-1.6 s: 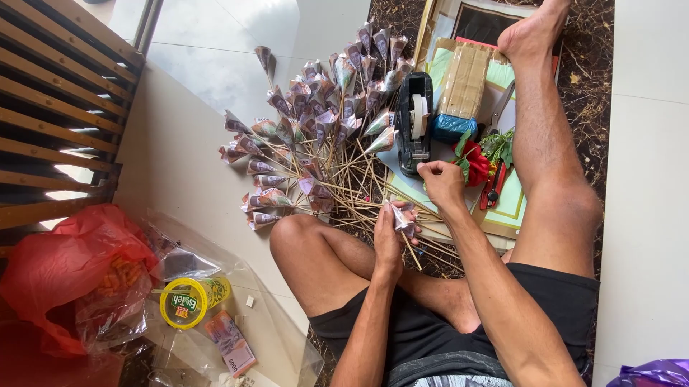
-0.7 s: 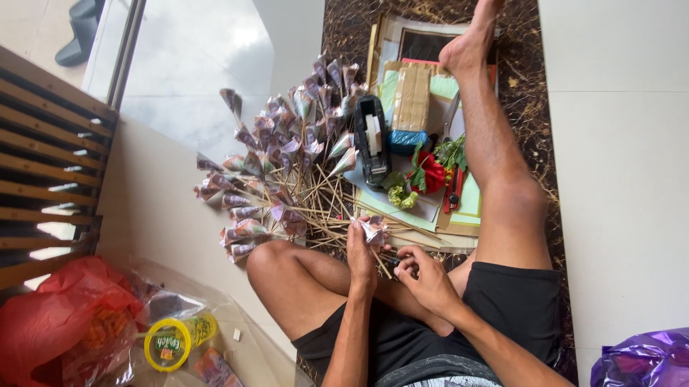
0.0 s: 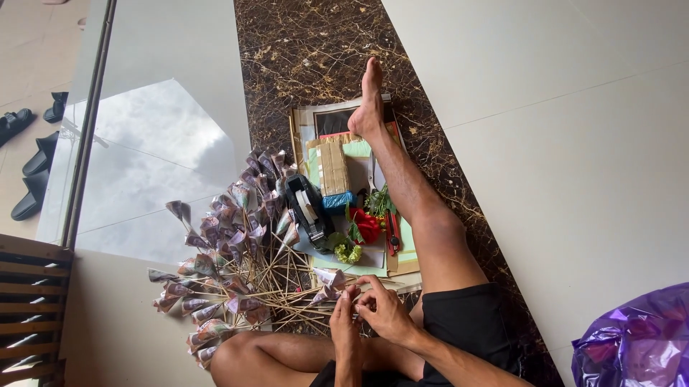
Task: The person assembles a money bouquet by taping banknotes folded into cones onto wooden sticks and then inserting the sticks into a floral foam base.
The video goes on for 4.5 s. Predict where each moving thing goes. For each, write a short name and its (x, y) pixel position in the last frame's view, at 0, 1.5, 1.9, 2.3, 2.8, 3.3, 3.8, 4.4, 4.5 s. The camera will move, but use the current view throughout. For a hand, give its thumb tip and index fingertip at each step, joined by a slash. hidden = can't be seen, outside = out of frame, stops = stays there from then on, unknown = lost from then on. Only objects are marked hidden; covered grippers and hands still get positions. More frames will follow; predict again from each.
right hand: (357, 306)/(354, 285) (357, 295)/(355, 297) (358, 294)/(356, 297) (358, 293)/(356, 296) (359, 293)/(359, 295) (358, 295)/(366, 303) stops

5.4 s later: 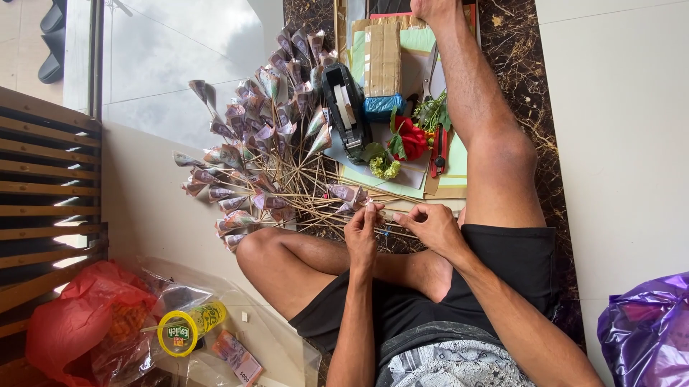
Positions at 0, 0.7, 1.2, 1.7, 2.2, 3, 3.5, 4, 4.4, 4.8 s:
banknote cone on wooden stick: (374, 209) (394, 188) (423, 192) (406, 219) (417, 221) (418, 223) (418, 224) (415, 226) (370, 220) (370, 220)
left hand: (372, 204)/(383, 205) (416, 223)/(422, 233) (392, 214)/(404, 232) (405, 209)/(417, 219) (421, 218)/(428, 228) (421, 220)/(430, 227) (422, 224)/(432, 226) (420, 216)/(429, 226) (351, 200)/(365, 201) (348, 202)/(360, 197)
right hand: (394, 216)/(406, 227) (406, 173)/(406, 172) (414, 158)/(413, 163) (397, 177)/(398, 186) (424, 155)/(422, 162) (426, 153)/(424, 159) (424, 154)/(422, 161) (410, 161)/(411, 170) (398, 218)/(393, 216) (385, 228)/(383, 230)

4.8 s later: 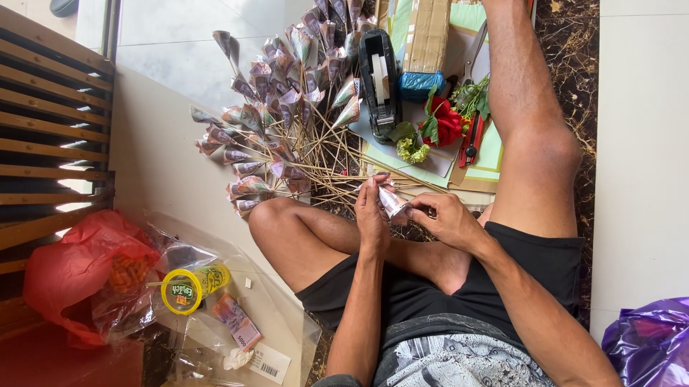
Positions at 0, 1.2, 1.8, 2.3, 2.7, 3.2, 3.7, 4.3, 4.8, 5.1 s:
cardboard-wrapped foam block with blue plastic end: (425, 47) (425, 47) (425, 47) (425, 47) (425, 47) (425, 47) (425, 39) outside (421, 196) (430, 197)
banknote cone on wooden stick: (392, 201) (393, 201) (394, 198) (393, 199) (393, 198) (384, 195) (376, 191) (380, 192) (367, 194) (380, 196)
left hand: (371, 180)/(383, 176) (372, 180)/(380, 178) (369, 179)/(380, 178) (364, 181)/(374, 179) (368, 180)/(377, 178) (359, 178)/(368, 175) (356, 171)/(363, 170) (356, 170)/(367, 170) (338, 168)/(346, 167) (346, 168)/(355, 170)
right hand: (408, 212)/(405, 213) (401, 206)/(405, 216) (405, 204)/(408, 215) (404, 204)/(409, 214) (406, 202)/(405, 208) (401, 195)/(401, 201) (421, 68)/(447, 46) outside (435, 229)/(436, 173) (417, 207)/(413, 193)

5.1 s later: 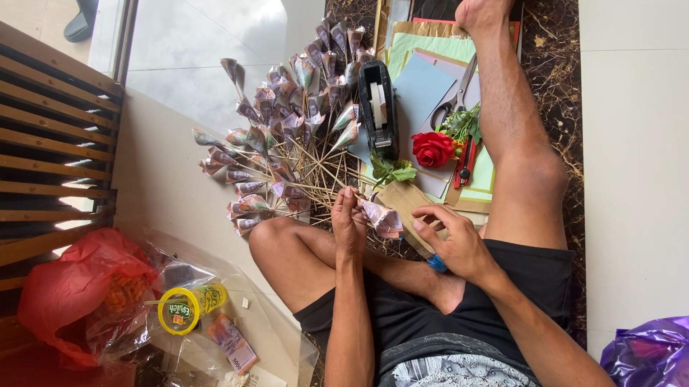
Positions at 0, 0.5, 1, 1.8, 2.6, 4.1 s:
cardboard-wrapped foam block with blue plastic end: (411, 217) (411, 217) (411, 217) (411, 217) (416, 219) (437, 191)
banknote cone on wooden stick: (378, 216) (378, 221) (368, 217) (558, 203) (546, 113) (406, 125)
green artificial flower sprig: (392, 172) (392, 172) (415, 155) (480, 164) stops
left hand: (345, 190)/(353, 191) (346, 193)/(354, 195) (338, 194)/(346, 195) (442, 237)/(438, 214) (415, 245)/(386, 196) (337, 187)/(335, 183)
right hand: (413, 227)/(409, 214) (427, 196)/(429, 186) (436, 135)/(432, 131) (474, 190)/(470, 182) (482, 168)/(481, 181) (438, 222)/(445, 183)

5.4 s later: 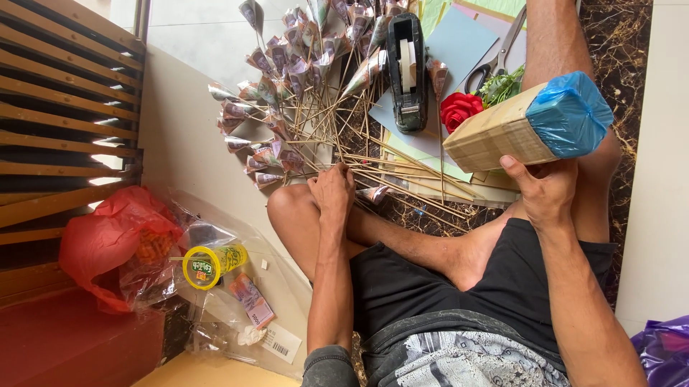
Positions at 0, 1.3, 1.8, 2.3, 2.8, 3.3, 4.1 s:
cardboard-wrapped foam block with blue plastic end: (525, 126) (518, 130) (516, 129) (516, 131) (512, 131) (509, 130) (417, 204)
banknote cone on wooden stick: hidden hidden hidden (296, 121) (370, 151) stops
banknote cone on long wooden stick: hidden hidden hidden hidden (243, 118) (205, 35) (195, 61)
left hand: (347, 170)/(348, 171) (301, 125)/(301, 125) (288, 106)/(287, 107) (287, 103)/(287, 102) (245, 137)/(248, 135) (251, 142)/(255, 143) (394, 176)/(391, 175)
right hand: (504, 158)/(532, 130) (497, 162)/(519, 140) (496, 161)/(517, 141) (496, 163)/(517, 142) (494, 163)/(519, 136) (490, 162)/(512, 136) (436, 237)/(428, 176)

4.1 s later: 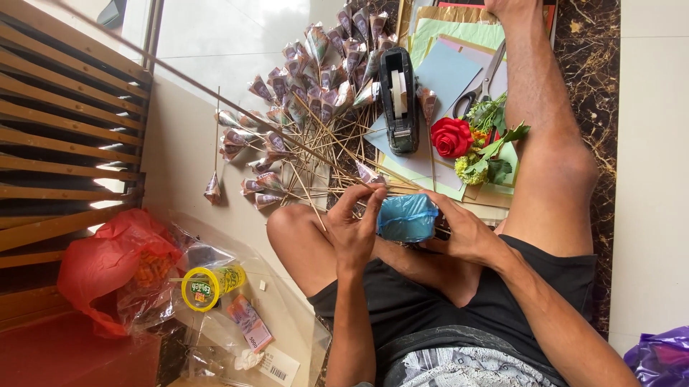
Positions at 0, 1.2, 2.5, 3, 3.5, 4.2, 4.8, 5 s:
cardboard-wrapped foam block with blue plastic end: (408, 218) (417, 219) (387, 209) (396, 218) (412, 196) (398, 211) (414, 191) (406, 191)
banknote cone on long wooden stick: (205, 88) (521, 85) (498, 85) (497, 98) (506, 95) (510, 99) (520, 98) (522, 99)
left hand: (384, 190)/(382, 189) (442, 243)/(403, 203) (384, 227)/(364, 200) (390, 229)/(381, 205) (414, 194)/(414, 173) (398, 228)/(393, 184) (413, 208)/(415, 169) (402, 208)/(399, 169)
right hand: (428, 249)/(417, 191) (466, 162)/(461, 160) (460, 175)/(454, 173) (458, 175)/(453, 174) (462, 173)/(457, 172) (465, 170)/(460, 169) stops

